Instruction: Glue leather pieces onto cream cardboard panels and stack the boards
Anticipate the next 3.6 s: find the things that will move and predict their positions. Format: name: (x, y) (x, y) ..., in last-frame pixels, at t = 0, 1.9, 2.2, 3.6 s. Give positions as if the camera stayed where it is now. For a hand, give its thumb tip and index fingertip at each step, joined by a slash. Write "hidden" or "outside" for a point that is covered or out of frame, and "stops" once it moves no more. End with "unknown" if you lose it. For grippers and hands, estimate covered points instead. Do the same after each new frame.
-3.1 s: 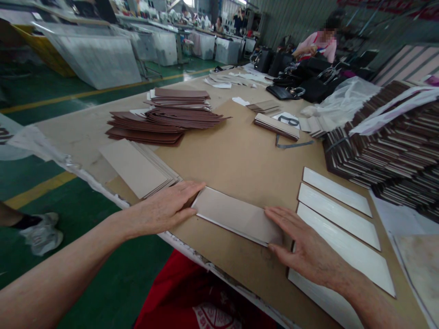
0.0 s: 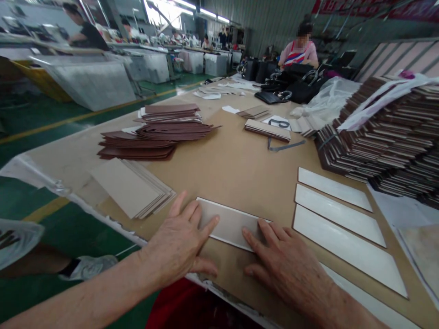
cream cardboard panel: (228, 241) (271, 137) (272, 123) hidden
beige leather piece: (232, 226) (276, 131) (274, 118) (270, 125)
left hand: (217, 275)/(218, 218) (232, 128)/(247, 128) (250, 120)/(255, 118) (256, 117)/(253, 118)
right hand: (246, 272)/(244, 233) (304, 147)/(295, 143) (297, 127)/(292, 125) (287, 131)/(294, 127)

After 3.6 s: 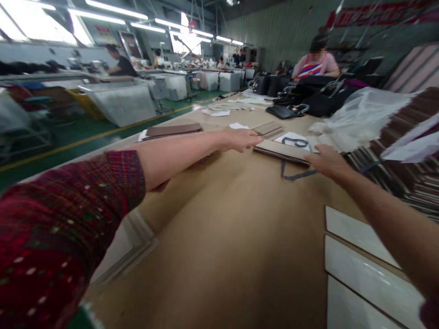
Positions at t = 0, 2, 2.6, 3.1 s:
beige leather piece: hidden (93, 252) (97, 250) (102, 249)
left hand: (264, 140)/(260, 140) (59, 269)/(112, 234) (60, 259)/(114, 230) (70, 265)/(118, 230)

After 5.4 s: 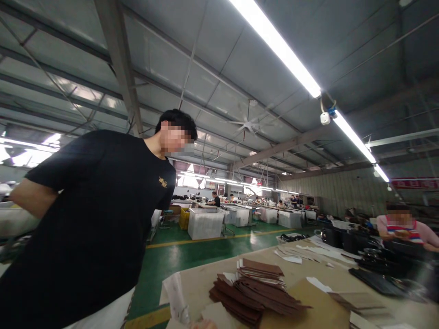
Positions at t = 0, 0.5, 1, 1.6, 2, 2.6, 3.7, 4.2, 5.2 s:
left hand: (209, 210)/(212, 211) (218, 234)/(211, 237) outside unknown

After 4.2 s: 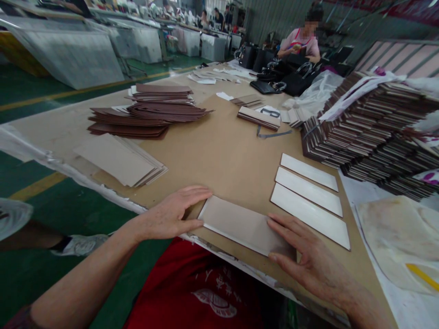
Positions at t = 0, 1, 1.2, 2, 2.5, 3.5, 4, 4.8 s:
cream cardboard panel: (233, 238) (236, 236) (242, 238) (244, 239) (248, 242) (251, 256) (249, 247) (266, 108)
beige leather piece: (244, 226) (233, 222) (234, 224) (233, 223) (235, 224) (239, 232) (235, 236) (263, 111)
left hand: (204, 223)/(214, 193) (203, 221)/(215, 203) (203, 222)/(214, 204) (201, 222)/(213, 204) (216, 249)/(229, 215) (197, 240)/(217, 219) (174, 213)/(205, 212) (246, 112)/(248, 108)
right hand: (275, 250)/(267, 221) (269, 254)/(261, 223) (268, 257)/(262, 224) (267, 258)/(260, 228) (244, 269)/(249, 228) (270, 288)/(274, 241) (294, 260)/(280, 242) (286, 118)/(280, 118)

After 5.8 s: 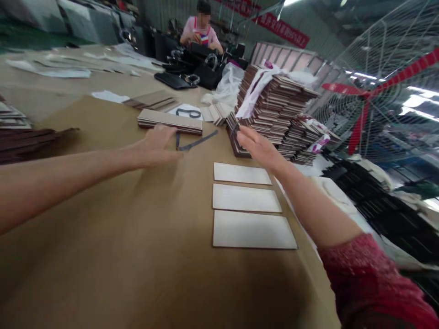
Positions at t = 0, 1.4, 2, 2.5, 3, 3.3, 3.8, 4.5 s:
cream cardboard panel: (253, 230) (253, 230) (253, 230) (253, 230) (253, 230) (176, 265) (112, 285) (184, 284)
beige leather piece: hidden hidden hidden hidden (207, 243) (209, 261) (168, 303) (158, 317)

